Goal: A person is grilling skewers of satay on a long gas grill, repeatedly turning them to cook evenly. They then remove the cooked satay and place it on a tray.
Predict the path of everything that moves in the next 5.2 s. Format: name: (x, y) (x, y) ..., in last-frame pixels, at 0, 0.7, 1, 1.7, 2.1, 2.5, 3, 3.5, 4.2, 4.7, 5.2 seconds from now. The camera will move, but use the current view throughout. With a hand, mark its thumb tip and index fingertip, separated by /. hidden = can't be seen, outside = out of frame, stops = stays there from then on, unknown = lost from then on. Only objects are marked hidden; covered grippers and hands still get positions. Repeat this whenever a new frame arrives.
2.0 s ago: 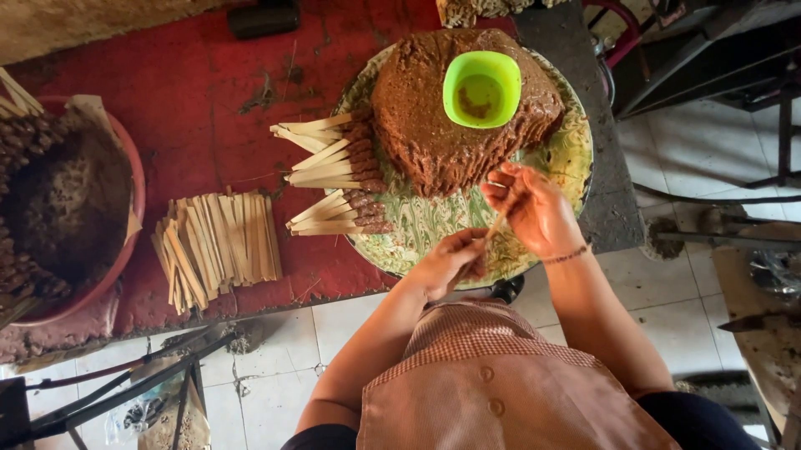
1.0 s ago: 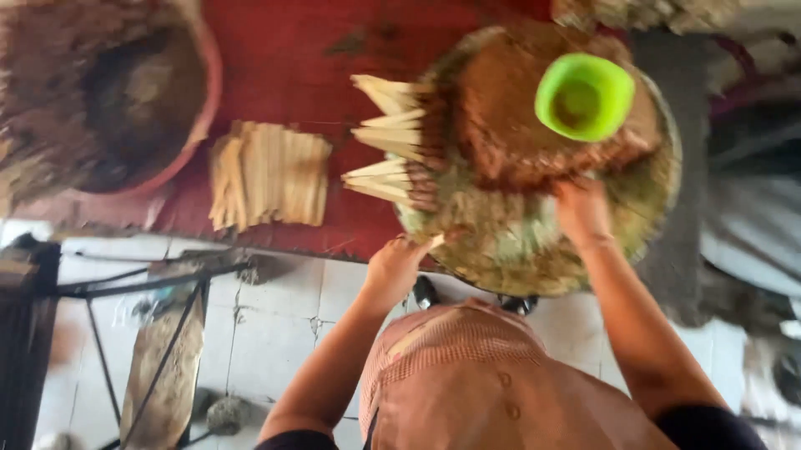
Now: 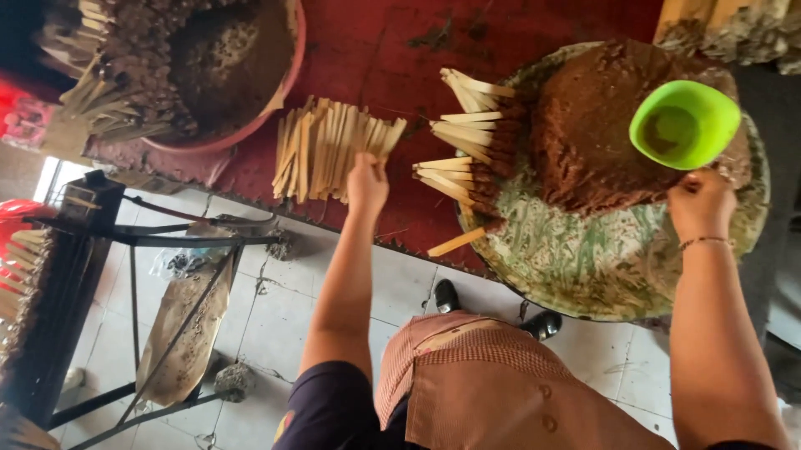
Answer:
flat bamboo satay skewer: (389, 141) (531, 211) (586, 258) (616, 255) (618, 261) (603, 244) (475, 225) (468, 244) stops
flat bamboo satay skewer: hidden (396, 173) (396, 173) (396, 173) (396, 173) (396, 173) (396, 173) (404, 145) (424, 170) (600, 262) (607, 249)
left hand: (380, 168)/(378, 166) (510, 232)/(508, 244) (560, 271)/(564, 271) (582, 271)/(589, 262) (593, 273)/(597, 269) (569, 262)/(577, 250) (466, 252)/(474, 245) (405, 172)/(395, 166) (430, 193)/(437, 198) (573, 277)/(579, 275) (573, 271)/(577, 265)
right hand: (689, 193)/(684, 195) (623, 229)/(618, 233) (629, 232)/(619, 210) (707, 240)/(644, 212) (693, 217)/(664, 231) (674, 203)/(648, 211) (595, 212)/(603, 202) (599, 216)/(594, 220) (706, 202)/(703, 203) (647, 236)/(628, 217) (679, 227)/(644, 203)

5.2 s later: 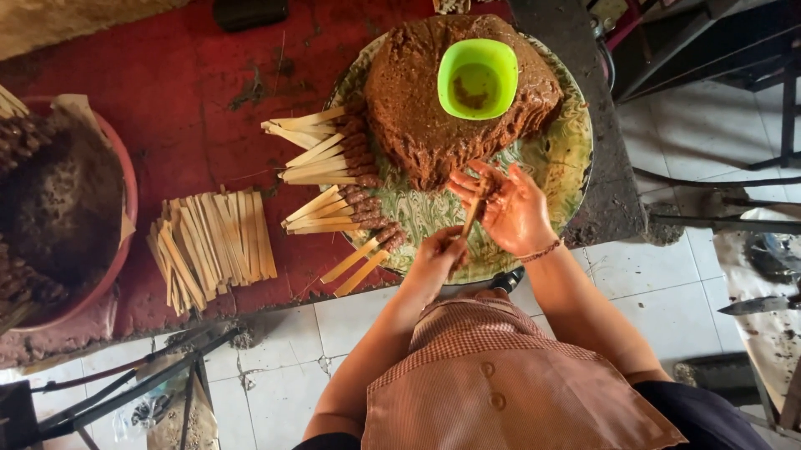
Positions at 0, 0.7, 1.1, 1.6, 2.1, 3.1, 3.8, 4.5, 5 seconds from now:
flat bamboo satay skewer: (473, 211) (493, 214) (494, 214) (484, 202) (399, 265) (376, 275) stops
flat bamboo satay skewer: hidden hidden hidden hidden hidden hidden (473, 229) (496, 213) (492, 234)
left hand: (462, 241)/(466, 232) (480, 231)/(491, 236) (484, 234)/(493, 240) (473, 226)/(473, 221) (407, 281)/(403, 258) (253, 229)/(249, 225) (462, 243)/(471, 240) (480, 241)/(481, 227) (494, 248)/(490, 262)
right hand: (506, 170)/(471, 163) (517, 155)/(494, 166) (519, 146)/(499, 165) (523, 139)/(501, 161) (473, 178)/(469, 170) (498, 171)/(494, 165) (497, 173)/(479, 172) (556, 167)/(493, 167) (523, 163)/(501, 176)

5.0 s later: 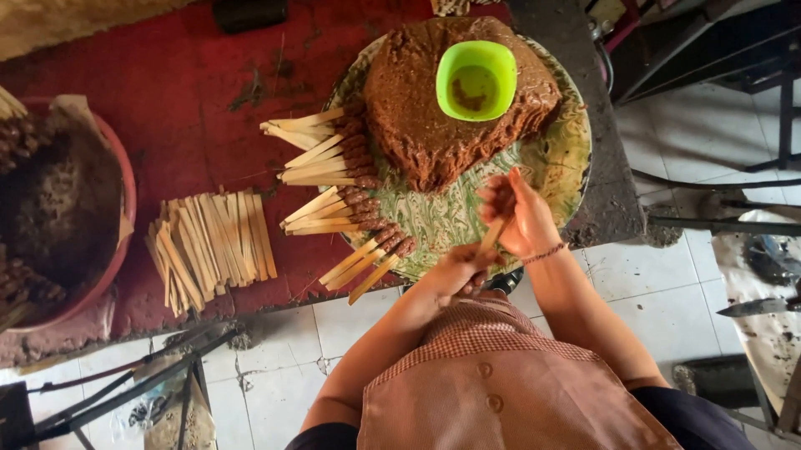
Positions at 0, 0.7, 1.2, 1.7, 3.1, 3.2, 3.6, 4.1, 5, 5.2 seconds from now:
flat bamboo satay skewer: (492, 234) (444, 242) (394, 268) (384, 282) (384, 282) (384, 282) (384, 282) (384, 282) hidden hidden
flat bamboo satay skewer: hidden hidden hidden hidden (483, 220) (484, 225) (508, 219) (482, 208) (404, 279) (388, 282)
left hand: (494, 248)/(490, 262) (437, 263)/(435, 249) (386, 274)/(384, 271) (271, 239)/(262, 231) (475, 247)/(479, 241) (479, 247)/(477, 242) (493, 249)/(494, 236) (467, 236)/(470, 222) (421, 296)/(404, 254) (374, 277)/(351, 263)
right hand: (523, 164)/(501, 177) (494, 164)/(488, 159) (485, 170)/(483, 169) (517, 137)/(512, 136) (512, 188)/(490, 173) (536, 177)/(491, 175) (559, 173)/(510, 171) (522, 133)/(498, 153) (497, 162)/(500, 161) (479, 190)/(480, 194)

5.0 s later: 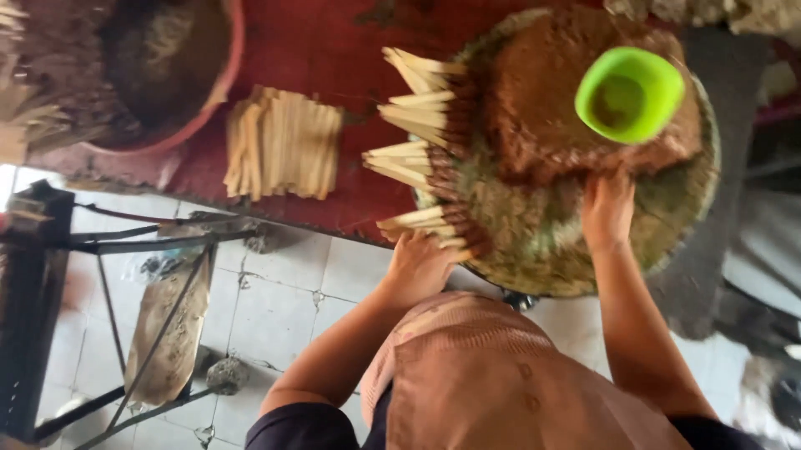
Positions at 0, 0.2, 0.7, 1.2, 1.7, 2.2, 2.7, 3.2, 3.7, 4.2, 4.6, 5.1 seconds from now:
flat bamboo satay skewer: (461, 255) (442, 251) (442, 251) (442, 251) (442, 251) (442, 251) (442, 251) (442, 251) hidden hidden hidden hidden
flat bamboo satay skewer: hidden hidden hidden (276, 114) (537, 231) (582, 235) (594, 242) (558, 260) (543, 247) (534, 230) (486, 269) (469, 270)
left hand: (471, 278)/(470, 232) (429, 241)/(412, 218) (310, 141)/(289, 125) (283, 130)/(289, 130) (528, 243)/(531, 229) (565, 248)/(568, 249) (564, 257)/(574, 245) (552, 261)/(546, 270) (535, 252)/(532, 254) (520, 245)/(520, 239) (475, 275)/(473, 267) (432, 230)/(412, 231)
right hand: (596, 184)/(599, 184) (563, 203)/(563, 208) (666, 153)/(669, 151) (684, 181)/(674, 193) (590, 208)/(586, 196) (616, 210)/(618, 195) (676, 226)/(623, 198) (633, 213)/(597, 218) (621, 205)/(588, 214) (674, 155)/(671, 166) (678, 150)/(685, 130) (670, 145)/(667, 140)

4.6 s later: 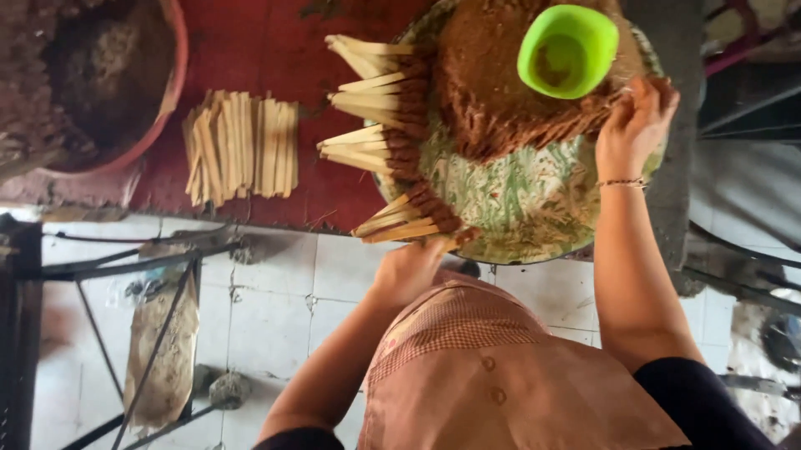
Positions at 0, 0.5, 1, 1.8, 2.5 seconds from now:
flat bamboo satay skewer: (448, 245) (432, 248) (440, 247) (446, 244) hidden
bunch of raw satay skewers: (405, 217) (405, 217) (408, 224) (412, 222) (457, 226)
bunch of raw satay skewers: (378, 103) (378, 103) (378, 103) (384, 94) (311, 103)
left hand: (439, 252)/(438, 245) (390, 213)/(371, 217) (399, 241)/(403, 246) (371, 82)/(365, 100) (300, 138)/(297, 139)
right hand: (617, 103)/(620, 82) (613, 100)/(609, 95) (556, 180)/(553, 180) (423, 247)/(400, 251) (441, 277)/(435, 260)

